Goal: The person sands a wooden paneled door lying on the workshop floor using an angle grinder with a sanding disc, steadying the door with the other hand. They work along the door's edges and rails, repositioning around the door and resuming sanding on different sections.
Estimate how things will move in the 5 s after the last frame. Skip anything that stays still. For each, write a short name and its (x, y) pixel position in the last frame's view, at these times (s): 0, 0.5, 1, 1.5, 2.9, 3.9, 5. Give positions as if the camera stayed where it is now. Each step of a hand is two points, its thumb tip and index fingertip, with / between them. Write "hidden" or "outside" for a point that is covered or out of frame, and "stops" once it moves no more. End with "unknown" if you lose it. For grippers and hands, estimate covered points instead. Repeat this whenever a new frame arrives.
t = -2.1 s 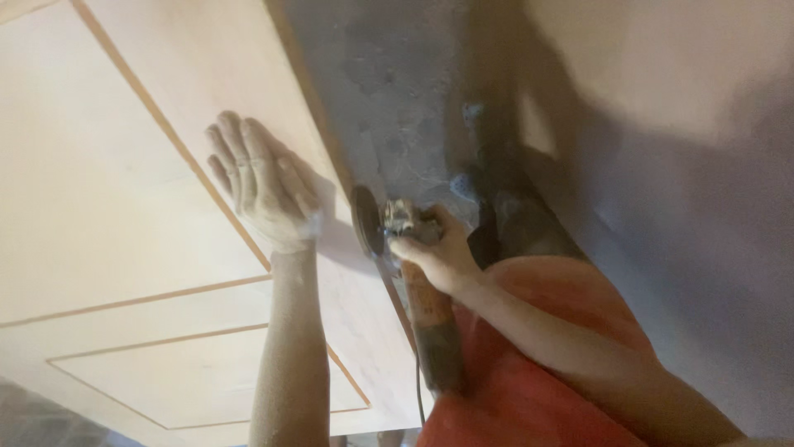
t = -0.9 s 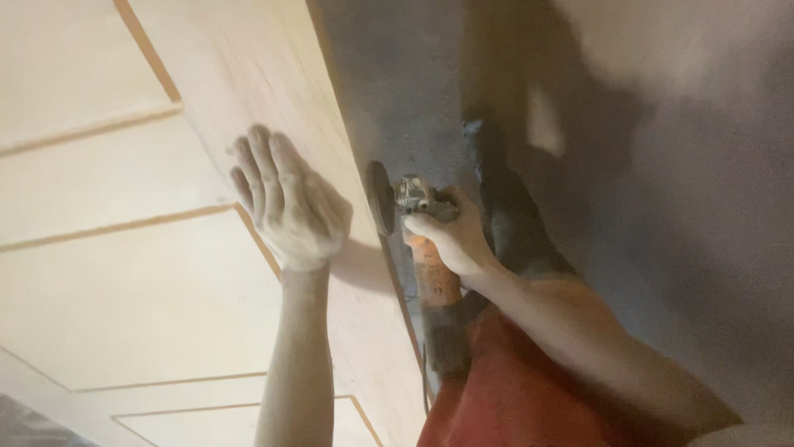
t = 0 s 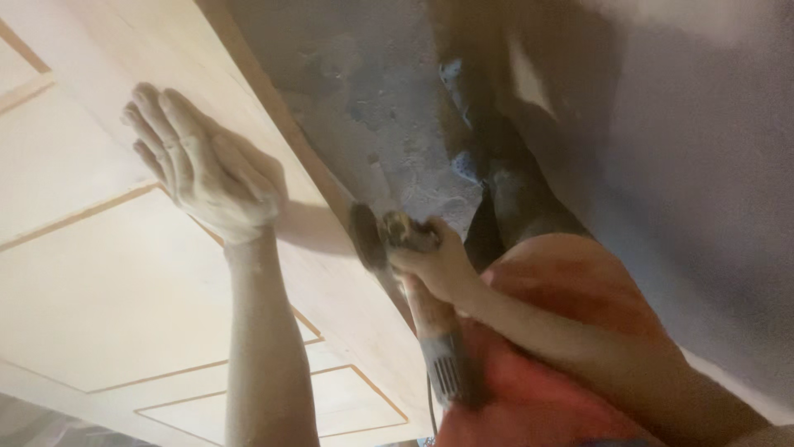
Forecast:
orange angle grinder with sanding disc: (428, 304) (434, 325) (376, 193) outside (296, 37) (386, 234) outside
left hand: (207, 119)/(147, 71) (198, 107)/(140, 62) outside outside outside outside outside
right hand: (391, 257)/(406, 238) (406, 279)/(418, 265) (334, 142)/(354, 113) outside outside (346, 178)/(364, 152) outside

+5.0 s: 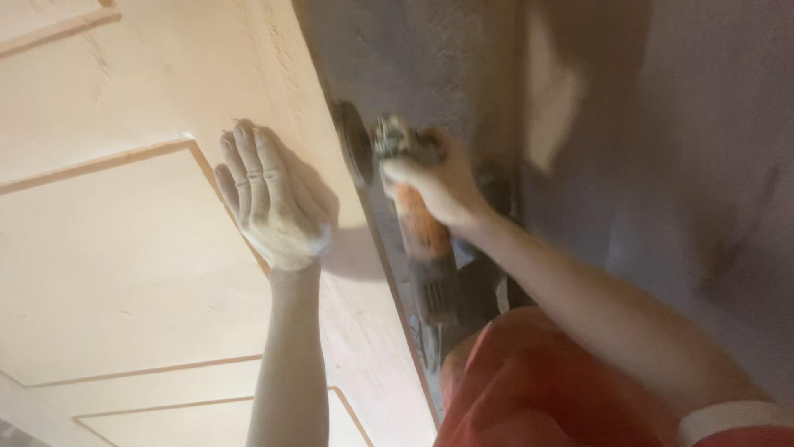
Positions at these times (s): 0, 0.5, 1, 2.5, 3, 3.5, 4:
orange angle grinder with sanding disc: (419, 221) (442, 322) (451, 366) (415, 235) (446, 374) (430, 321) (415, 259)
left hand: (283, 160)/(249, 122) (283, 148)/(248, 105) (285, 146)/(253, 105) (279, 155)/(244, 109) (276, 154)/(240, 112) (274, 159)/(242, 119) (275, 183)/(247, 145)
right hand: (374, 168)/(386, 149) (412, 275)/(424, 248) (428, 313)/(434, 297) (374, 170)/(390, 155) (415, 320)/(427, 299) (404, 268)/(416, 256) (387, 204)/(401, 194)

